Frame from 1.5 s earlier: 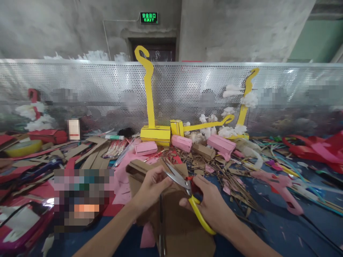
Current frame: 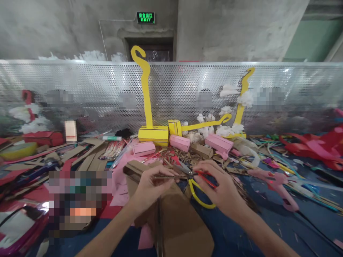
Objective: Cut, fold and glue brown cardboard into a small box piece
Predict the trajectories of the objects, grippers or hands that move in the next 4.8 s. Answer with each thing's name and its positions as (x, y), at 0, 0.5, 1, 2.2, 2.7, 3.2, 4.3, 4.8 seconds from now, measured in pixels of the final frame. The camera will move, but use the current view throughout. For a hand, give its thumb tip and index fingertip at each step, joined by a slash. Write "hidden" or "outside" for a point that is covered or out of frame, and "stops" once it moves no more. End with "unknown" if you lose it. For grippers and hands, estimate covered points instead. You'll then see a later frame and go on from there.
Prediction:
narrow brown cardboard strip: (165, 177) (176, 188) (181, 188) (182, 181) (183, 189) (181, 193) (190, 186) (197, 189)
left hand: (174, 180)/(173, 179) (182, 191)/(183, 188) (180, 189)/(186, 189) (178, 183)/(180, 184) (182, 189)/(180, 190) (178, 194)/(175, 204) (185, 192)/(176, 220) (190, 198)/(179, 226)
right hand: (197, 176)/(195, 173) (189, 188)/(187, 190) (189, 189)/(188, 192) (192, 182)/(190, 183) (188, 189)/(186, 192) (186, 195)/(194, 202) (205, 165)/(209, 189) (185, 190)/(194, 208)

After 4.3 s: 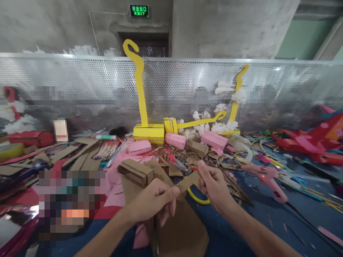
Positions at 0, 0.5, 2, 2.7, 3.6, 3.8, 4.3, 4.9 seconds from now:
scissors with yellow and red handles: (189, 176) (189, 176) (198, 158) (194, 168) (189, 173) (184, 180) (180, 185) (184, 186)
narrow brown cardboard strip: (185, 183) (192, 186) (157, 159) (154, 157) (153, 157) (153, 157) (152, 161) (152, 162)
left hand: (180, 189)/(171, 218) (185, 195)/(174, 223) (162, 165)/(158, 168) (160, 163)/(157, 166) (158, 163)/(156, 166) (160, 163)/(158, 166) (163, 169)/(161, 173) (162, 169)/(164, 172)
right hand: (200, 162)/(204, 185) (180, 187)/(189, 205) (198, 166)/(205, 162) (190, 176)/(195, 176) (182, 188)/(189, 177) (181, 196)/(185, 175) (178, 199)/(187, 181) (181, 192)/(192, 189)

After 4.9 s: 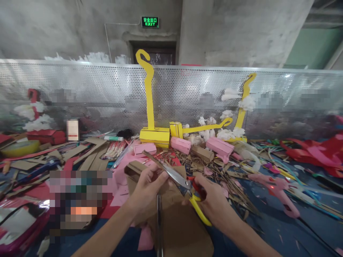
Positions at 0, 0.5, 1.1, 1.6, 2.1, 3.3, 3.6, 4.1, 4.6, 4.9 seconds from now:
narrow brown cardboard strip: (159, 165) (162, 167) (164, 169) (166, 171) (166, 170) (167, 173) (166, 172) (168, 176) stops
left hand: (169, 173)/(170, 176) (172, 178)/(169, 181) (173, 178)/(175, 181) (176, 184)/(176, 186) (171, 175)/(173, 175) (171, 174)/(171, 176) (170, 175)/(169, 179) (173, 177)/(173, 181) stops
right hand: (186, 197)/(197, 194) (181, 203)/(191, 188) (191, 196)/(198, 198) (180, 203)/(194, 196) (186, 195)/(199, 196) (183, 199)/(200, 200) (181, 201)/(191, 192) (180, 202)/(201, 201) (180, 202)/(194, 195) (179, 203)/(198, 199)

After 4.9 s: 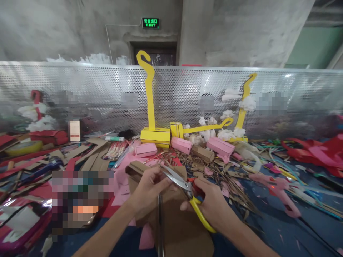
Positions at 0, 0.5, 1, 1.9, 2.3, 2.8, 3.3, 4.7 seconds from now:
scissors with yellow and red handles: (190, 191) (190, 192) (191, 194) (191, 185) (193, 181) (192, 181) (191, 181) (191, 185)
narrow brown cardboard strip: (169, 176) (170, 175) (170, 176) (165, 167) (165, 169) (168, 174) (169, 174) (161, 167)
left hand: (173, 178)/(174, 180) (174, 178)/(174, 180) (174, 177)/(173, 180) (165, 167)/(163, 169) (165, 168)/(163, 170) (167, 174)/(167, 171) (171, 177)/(170, 167) (171, 172)/(166, 167)
right hand: (180, 202)/(198, 199) (180, 203)/(202, 202) (180, 202)/(202, 204) (186, 193)/(192, 191) (187, 190)/(193, 187) (185, 190)/(191, 185) (186, 192)/(192, 187) (183, 193)/(188, 191)

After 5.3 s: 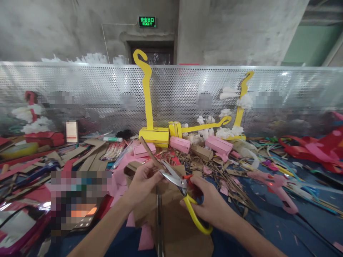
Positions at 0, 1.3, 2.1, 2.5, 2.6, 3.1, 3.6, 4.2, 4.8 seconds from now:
narrow brown cardboard strip: (155, 158) (157, 161) (158, 164) (154, 162) (155, 164) (155, 164) (158, 163) (156, 163) (158, 166)
left hand: (165, 171)/(167, 169) (168, 177)/(167, 178) (171, 180)/(171, 181) (168, 178)/(169, 173) (168, 180)/(169, 177) (166, 181)/(169, 180) (166, 173)/(167, 173) (165, 173)/(166, 171) (167, 178)/(168, 178)

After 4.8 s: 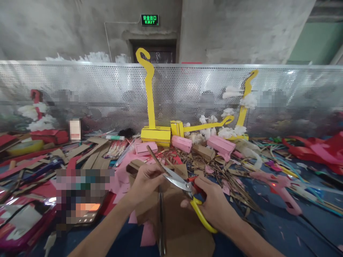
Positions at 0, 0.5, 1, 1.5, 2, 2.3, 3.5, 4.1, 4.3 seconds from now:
scissors with yellow and red handles: (191, 191) (191, 192) (191, 193) (191, 192) (190, 191) (191, 191) (194, 183) (197, 174) (196, 175)
narrow brown cardboard strip: (160, 165) (161, 166) (162, 168) (162, 169) (162, 167) (162, 167) (164, 164) (163, 160) (173, 173)
left hand: (169, 177)/(170, 177) (170, 179)/(173, 179) (173, 180)/(174, 180) (171, 180)/(173, 182) (171, 179)/(173, 178) (170, 179)/(173, 180) (164, 165)/(163, 170) (166, 166)/(167, 166) (174, 179)/(176, 180)
right hand: (182, 200)/(197, 198) (181, 201)/(196, 197) (181, 201)/(198, 201) (181, 201)/(196, 196) (181, 200)/(198, 199) (182, 199)/(196, 196) (187, 186)/(195, 189) (202, 181)/(203, 174) (201, 182)/(202, 173)

